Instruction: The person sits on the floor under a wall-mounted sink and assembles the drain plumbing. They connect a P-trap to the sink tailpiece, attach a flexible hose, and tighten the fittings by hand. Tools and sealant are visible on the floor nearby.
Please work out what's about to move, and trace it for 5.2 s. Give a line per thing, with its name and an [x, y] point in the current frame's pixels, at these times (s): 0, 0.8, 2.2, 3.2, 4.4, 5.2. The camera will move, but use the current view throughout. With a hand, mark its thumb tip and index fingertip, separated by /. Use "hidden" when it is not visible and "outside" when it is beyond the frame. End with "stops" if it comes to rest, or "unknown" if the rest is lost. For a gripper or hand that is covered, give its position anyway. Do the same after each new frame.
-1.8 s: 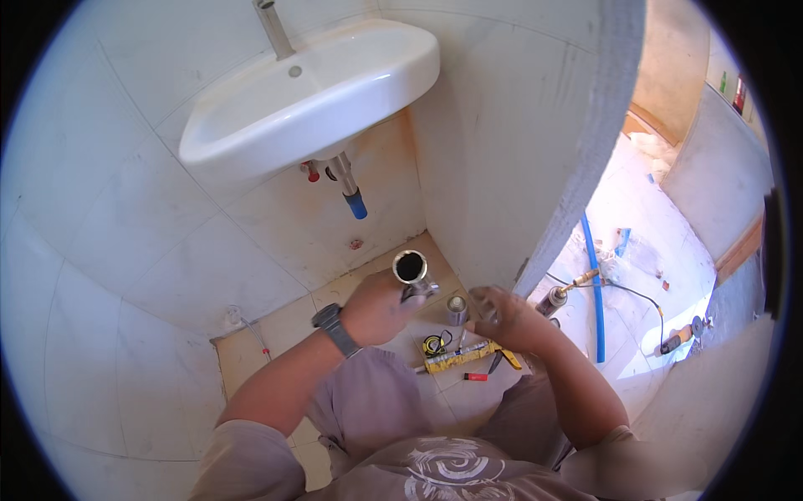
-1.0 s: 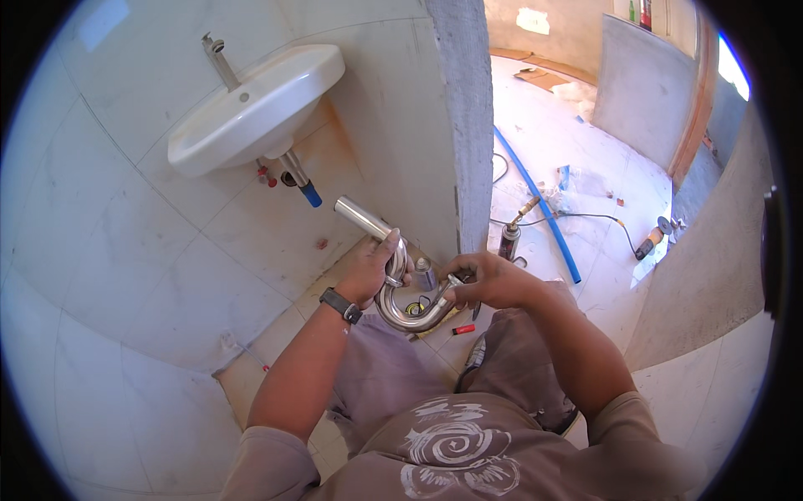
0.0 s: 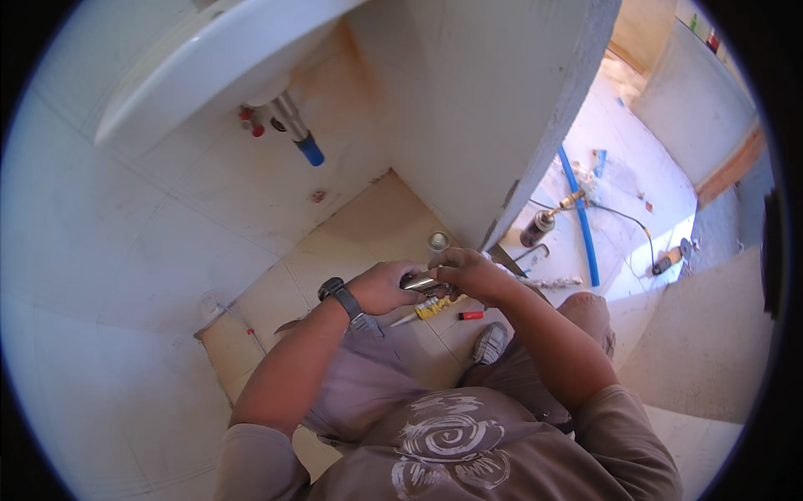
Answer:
chrome P-trap pipe: [418, 283] [403, 284] [375, 264] [395, 259] [417, 283] [420, 288]
chrome wall flange ring: [583, 306] [583, 306] hidden [465, 268] [394, 245] [405, 252]
chrome slip nut: hidden hidden [406, 315] [382, 344] hidden hidden
left hand: [421, 303]/[419, 280] [380, 276]/[365, 257] [392, 263]/[374, 265] [416, 269]/[396, 267] [415, 311]/[406, 288] [414, 316]/[405, 297]
right hand: [433, 275]/[434, 274] [406, 320]/[401, 314] [505, 308]/[518, 305] [473, 289]/[476, 284] [446, 263]/[427, 207] [445, 263]/[436, 226]

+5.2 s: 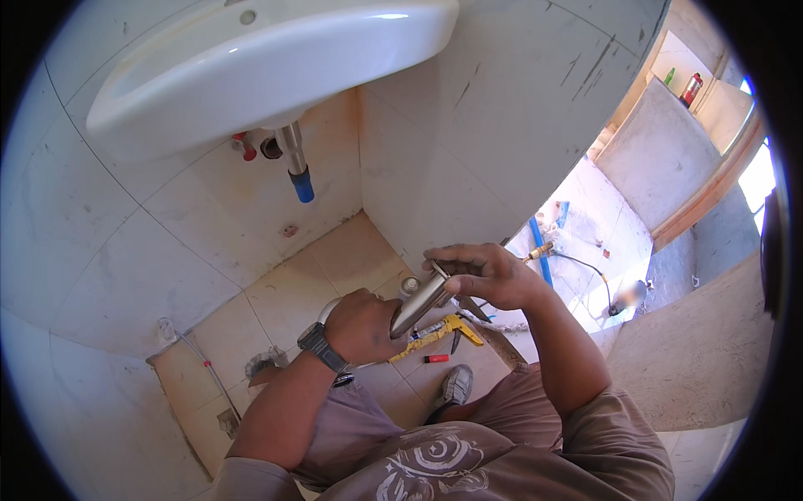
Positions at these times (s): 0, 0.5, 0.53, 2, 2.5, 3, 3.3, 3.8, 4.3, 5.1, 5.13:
chrome P-trap pipe: [409, 313] [412, 317] [412, 318] [410, 307] [374, 282] [370, 260] [349, 217] [333, 209] [300, 175] stops
chrome wall flange ring: [440, 271] [455, 283] [455, 285] [421, 268] [369, 255] [346, 222] [316, 169] [298, 160] [274, 154] stops
chrome slip nut: hidden hidden hidden [376, 381] [393, 366] [414, 293] [383, 218] [364, 205] [333, 186] [331, 177] [331, 177]
left hand: [404, 340]/[394, 322] [401, 340]/[392, 318] [402, 341]/[392, 320] [418, 321]/[401, 310] [397, 281]/[386, 291] [387, 265]/[369, 260] [376, 294]/[362, 274] [371, 309]/[357, 290] [377, 314]/[359, 291] stops
right hand: [445, 288]/[432, 256] [446, 270]/[439, 271] [447, 270]/[439, 272] [442, 265]/[408, 264] [399, 299]/[384, 292] [393, 315]/[397, 306] [372, 237]/[378, 226] [350, 223]/[353, 211] [319, 205]/[329, 188] [325, 200]/[330, 179] [325, 200]/[330, 179]

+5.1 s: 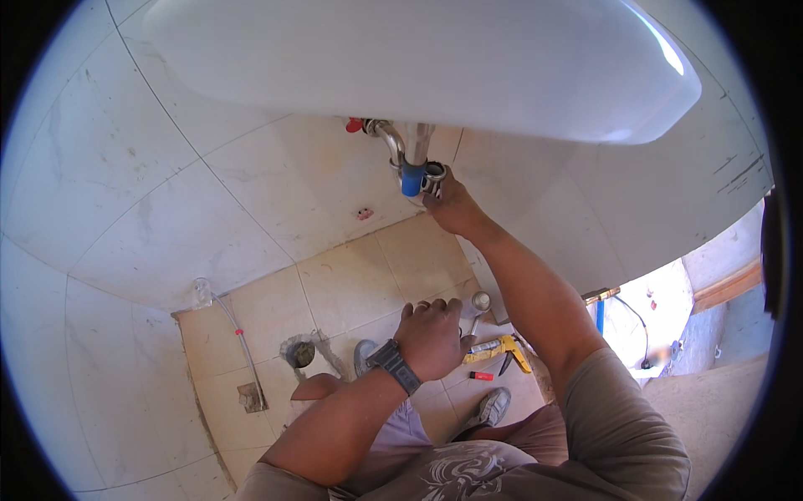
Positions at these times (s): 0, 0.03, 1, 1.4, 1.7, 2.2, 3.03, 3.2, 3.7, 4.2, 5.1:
chrome P-trap pipe: [398, 158] [397, 157] [427, 281] [442, 305] [440, 298] [458, 308] [444, 381] [469, 375] [447, 369] [420, 340] [427, 326]
chrome wall flange ring: [378, 127] [377, 126] [414, 239] [434, 281] [434, 274] [467, 288] [473, 343] [474, 352] [438, 338] [419, 308] [429, 302]
chrome slip nut: [434, 172] [433, 171] [445, 305] [439, 323] [440, 312] [457, 301] hidden hidden hidden hidden hidden
left hand: [466, 340]/[452, 309] [466, 340]/[452, 309] [450, 338]/[434, 307] [441, 339]/[425, 308] [427, 340]/[412, 310] [449, 337]/[439, 316] [439, 375]/[435, 343] [439, 368]/[432, 332] [444, 360]/[437, 324] [445, 360]/[439, 324] [424, 187]/[390, 170]
right hand: [423, 195]/[431, 172] [423, 195]/[431, 172] [434, 317]/[441, 300] [436, 338]/[447, 324] [429, 327]/[439, 316] [446, 331]/[446, 313] [450, 388]/[456, 376] [455, 405]/[459, 388] [455, 398]/[447, 387] [429, 362]/[426, 347] [447, 205]/[457, 183]

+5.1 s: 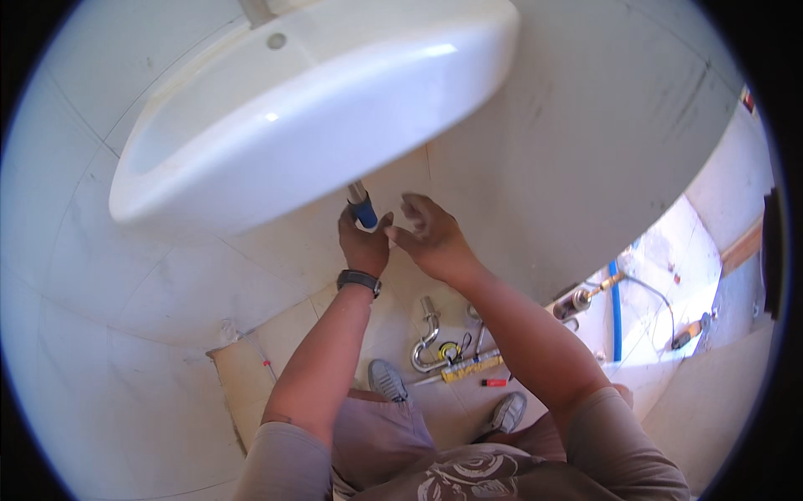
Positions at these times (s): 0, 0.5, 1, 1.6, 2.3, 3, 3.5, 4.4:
left hand: [386, 215]/[355, 206] [397, 196]/[385, 189] [391, 198]/[388, 193] [388, 199]/[383, 193] [360, 176]/[354, 169] [357, 169]/[351, 171] [360, 165]/[354, 172] [367, 162]/[359, 169]
right hand: [397, 231]/[409, 206] [354, 186]/[365, 165] [366, 185]/[376, 165] [375, 190]/[383, 170] [343, 241]/[350, 232] [338, 213]/[339, 208] [338, 215]/[343, 204] [339, 217]/[345, 217]

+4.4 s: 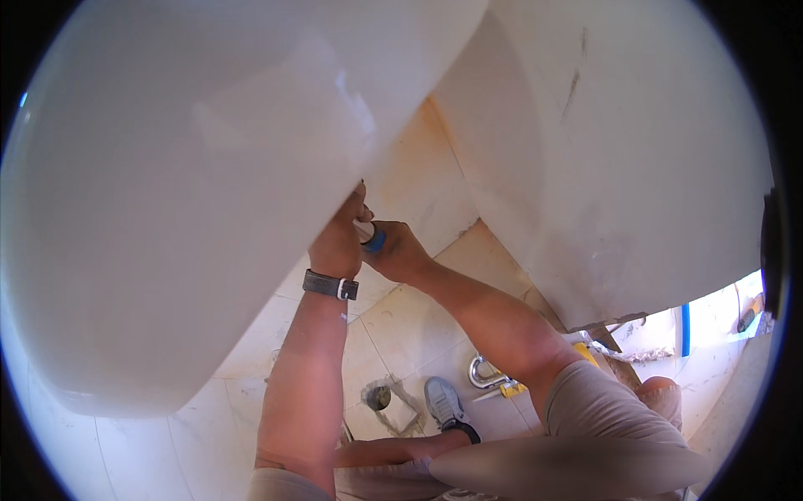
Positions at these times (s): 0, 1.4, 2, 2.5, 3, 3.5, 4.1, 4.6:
left hand: [364, 191]/[356, 202] [421, 262]/[377, 235] [375, 162]/[356, 158] [378, 161]/[357, 160] [372, 165]/[356, 162] [379, 162]/[366, 164] [417, 259]/[402, 255] [447, 380]/[430, 341]
right hand: [359, 249]/[366, 247] [496, 357]/[497, 338] [377, 226]/[397, 236] [376, 232]/[393, 228] [379, 231]/[393, 228] [412, 229]/[420, 224] [565, 398]/[566, 397] [545, 378]/[548, 375]

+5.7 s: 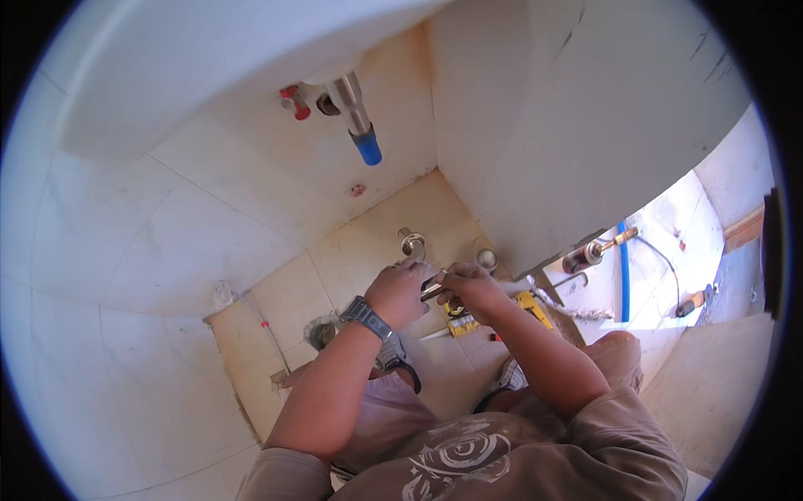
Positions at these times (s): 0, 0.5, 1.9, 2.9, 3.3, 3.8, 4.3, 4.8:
chrome P-trap pipe: [422, 276] [446, 267] [437, 265] [418, 251] [396, 240] [388, 200] [382, 186] [380, 187]
chrome slip nut: [443, 279] [466, 272] [455, 266] [458, 254] [419, 228] [392, 178] [386, 168] [387, 160]
left hand: [425, 300]/[423, 272] [452, 298]/[439, 279] [438, 298]/[424, 276] [425, 264]/[406, 251] [393, 215]/[393, 220] [380, 182]/[377, 180] [367, 165]/[361, 161] [369, 167]/[361, 164]
right hand: [439, 276]/[443, 284] [462, 280]/[458, 259] [454, 258]/[447, 259] [471, 240]/[447, 241] [414, 219]/[409, 218] [399, 178]/[395, 173] [392, 153]/[381, 151] [371, 174]/[379, 156]

